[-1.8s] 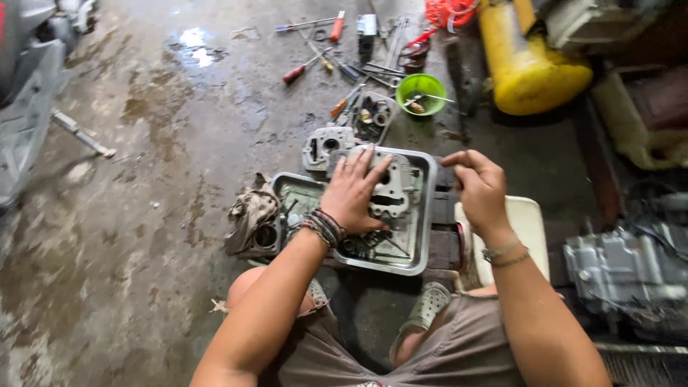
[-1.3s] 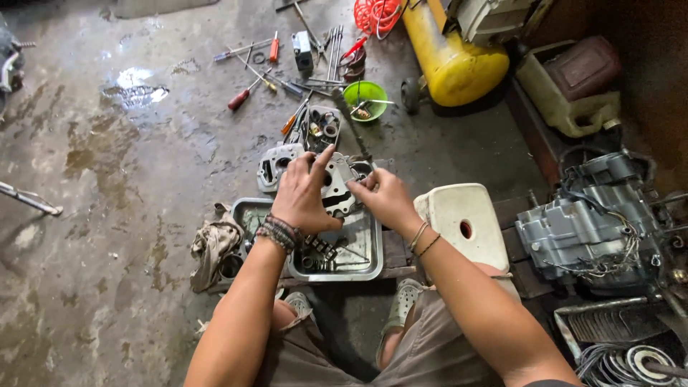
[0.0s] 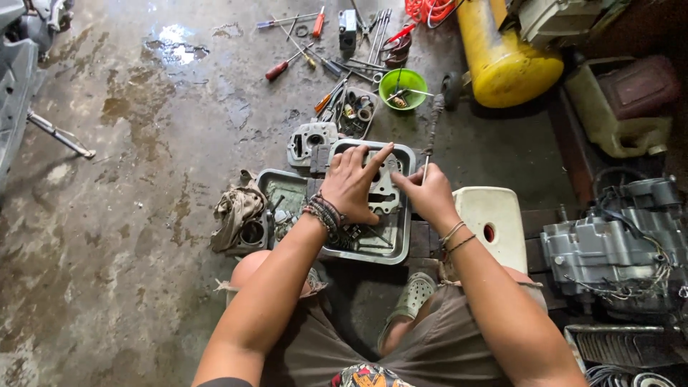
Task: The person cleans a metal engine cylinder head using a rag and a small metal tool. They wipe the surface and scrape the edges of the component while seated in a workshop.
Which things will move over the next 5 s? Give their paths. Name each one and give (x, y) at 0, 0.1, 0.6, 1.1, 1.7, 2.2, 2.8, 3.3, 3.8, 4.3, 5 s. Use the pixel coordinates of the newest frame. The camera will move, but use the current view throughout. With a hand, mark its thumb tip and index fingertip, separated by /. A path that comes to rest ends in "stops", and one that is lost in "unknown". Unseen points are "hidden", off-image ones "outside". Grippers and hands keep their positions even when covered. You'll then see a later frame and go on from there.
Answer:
small silver cylinder head with studs: (381, 185) (381, 185) (375, 181) (371, 182) (383, 177) (498, 108) (516, 92) (447, 108) (419, 129) (419, 131) (411, 129)
metal tray with springs and small parts: (368, 206) (368, 206) (368, 206) (367, 203) (377, 200) (470, 137) (493, 121) (433, 125) (411, 142) (411, 145) (405, 141)
long thin metal tool with wrapped tip: (431, 140) (428, 142) (422, 147) (429, 155) (427, 146) (533, 99) (533, 150) (451, 163) (427, 183) (429, 186) (426, 179)
left hand: (377, 222)/(389, 143) (378, 223)/(390, 144) (390, 213)/(373, 140) (349, 173)/(328, 190) (364, 177)/(334, 189) (464, 112)/(417, 126) (495, 104)/(464, 106) (433, 119)/(414, 116) (414, 139)/(401, 133) (411, 142)/(399, 136) (395, 135)/(384, 137)
right hand: (389, 177)/(415, 183) (388, 178)/(412, 184) (393, 172)/(412, 182) (416, 178)/(416, 196) (417, 174)/(411, 194) (517, 129)/(501, 148) (515, 166)/(502, 173) (440, 165)/(436, 170) (414, 183)/(406, 189) (415, 186)/(409, 191) (409, 181)/(405, 187)

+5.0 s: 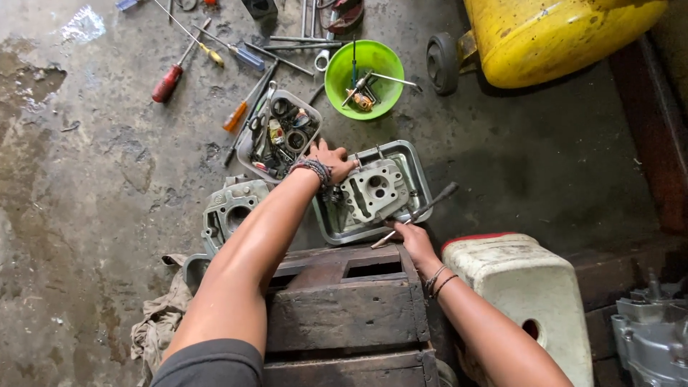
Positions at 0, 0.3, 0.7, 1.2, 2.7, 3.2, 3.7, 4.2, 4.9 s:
small silver cylinder head with studs: (374, 191) (315, 233) stops
metal tray with springs and small parts: (372, 193) (373, 194) (359, 202) (288, 248) stops
long thin metal tool with wrapped tip: (416, 215) (450, 207) (418, 193) (444, 256) outside outside (130, 283) (144, 319) (147, 208)
dirty beige rag: (159, 320) (159, 320) (159, 320) (159, 320) (94, 378) outside (206, 316) (210, 330) (227, 342)
left hand: (360, 162)/(346, 159) (347, 160)/(344, 159) (334, 167)/(332, 170) (376, 292)/(381, 270) outside outside/(145, 359) (168, 372)/(157, 336) (187, 376)/(167, 327) (219, 241)/(206, 223)
right hand: (393, 224)/(389, 230) (428, 216)/(416, 222) (415, 218)/(405, 226) (464, 291)/(474, 310) outside outside (155, 334)/(169, 323) (179, 359)/(186, 347) (181, 240)/(212, 247)

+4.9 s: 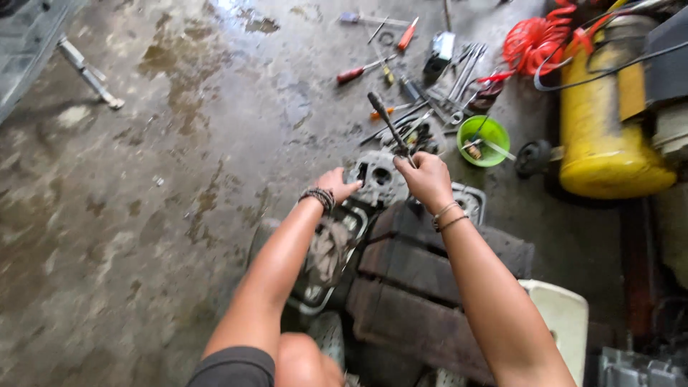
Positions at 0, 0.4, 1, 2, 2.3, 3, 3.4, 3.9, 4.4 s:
long thin metal tool with wrapped tip: (392, 131) (408, 137) (398, 140) (620, 191) (584, 259) (579, 224) (593, 228) hidden hidden
large gray finned cylinder head: (377, 178) (378, 183) (378, 180) (490, 226) (489, 299) (492, 267) stops
left hand: (362, 184)/(344, 171) (356, 168)/(349, 179) (347, 172)/(348, 175) (423, 174)/(418, 168) (464, 273)/(457, 262) (454, 239)/(444, 226) (409, 222)/(419, 206) (316, 281)/(316, 258) (299, 240)/(307, 232)
right hand: (398, 159)/(407, 174) (410, 155)/(408, 170) (398, 161)/(394, 175) (584, 209)/(547, 226) (564, 274)/(530, 288) (563, 262)/(535, 271) (570, 265)/(545, 277) (514, 321)/(506, 335) (389, 368)/(406, 356)

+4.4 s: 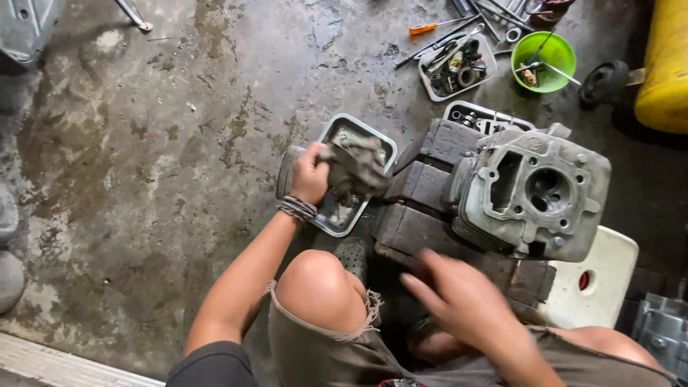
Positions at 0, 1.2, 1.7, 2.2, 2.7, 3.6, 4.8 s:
dirty beige rag: (356, 169) (261, 166) (268, 177) (294, 171) (354, 160) (418, 163) (459, 149)
small wire brush: hidden (341, 207) (336, 196) (340, 207) (436, 197) (550, 205) (546, 205)
left hand: (323, 163)/(330, 154) (238, 172)/(223, 156) (255, 190)/(240, 175) (295, 191)/(287, 173) (324, 161)/(341, 149) (420, 181)/(421, 165) (488, 173)/(477, 129)
right hand: (404, 283)/(423, 274) (328, 226)/(336, 222) (335, 216)/(333, 217) (335, 225)/(333, 220) (444, 257)/(428, 242) (574, 226)/(570, 213) (564, 221)/(565, 207)

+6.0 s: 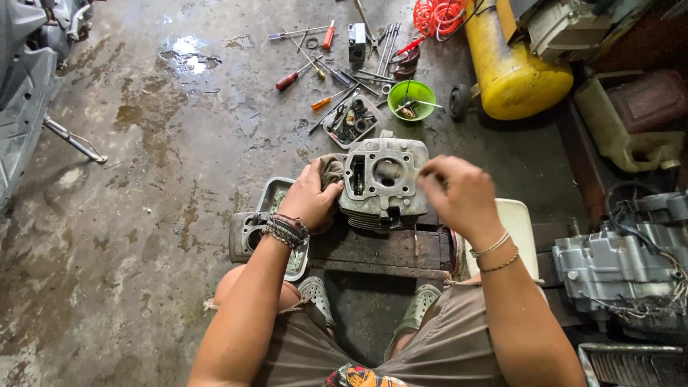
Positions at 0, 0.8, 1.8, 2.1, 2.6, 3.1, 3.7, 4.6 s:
dirty beige rag: (331, 172) (330, 172) (333, 171) (332, 174) (325, 190) (330, 229) hidden hidden
small wire brush: (409, 177) (437, 151) (442, 123) (421, 139) (412, 142) (429, 159) (437, 184) (428, 187)
left hand: (342, 183)/(333, 157) (342, 184)/(333, 157) (344, 182)/(330, 159) (342, 185)/(331, 164) (341, 195)/(321, 185) (345, 192)/(335, 168) (324, 165)/(330, 150) (331, 165)/(329, 151)
right hand: (422, 178)/(422, 173) (448, 164)/(451, 157) (468, 134)/(459, 124) (440, 141)/(431, 133) (402, 148)/(403, 137) (411, 165)/(421, 159) (447, 176)/(448, 204) (432, 185)/(432, 198)

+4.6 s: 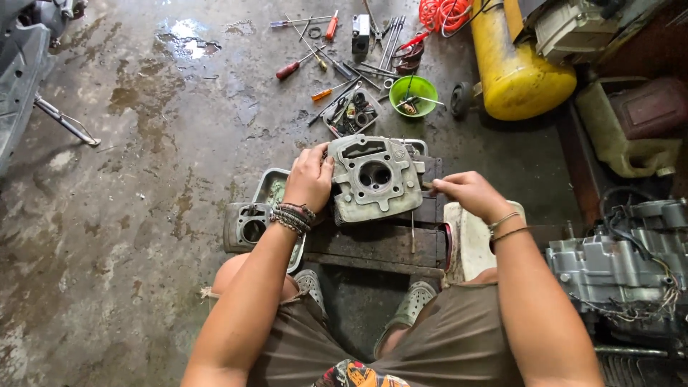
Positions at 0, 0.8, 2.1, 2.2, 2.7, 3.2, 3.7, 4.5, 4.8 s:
right hand: (432, 183)/(431, 196) (433, 184)/(433, 184) (431, 185)/(427, 184) (446, 186)/(444, 187) (443, 181)/(440, 181) (431, 189)/(427, 190) (449, 185)/(447, 187) (430, 191)/(423, 183) (442, 189)/(440, 183)

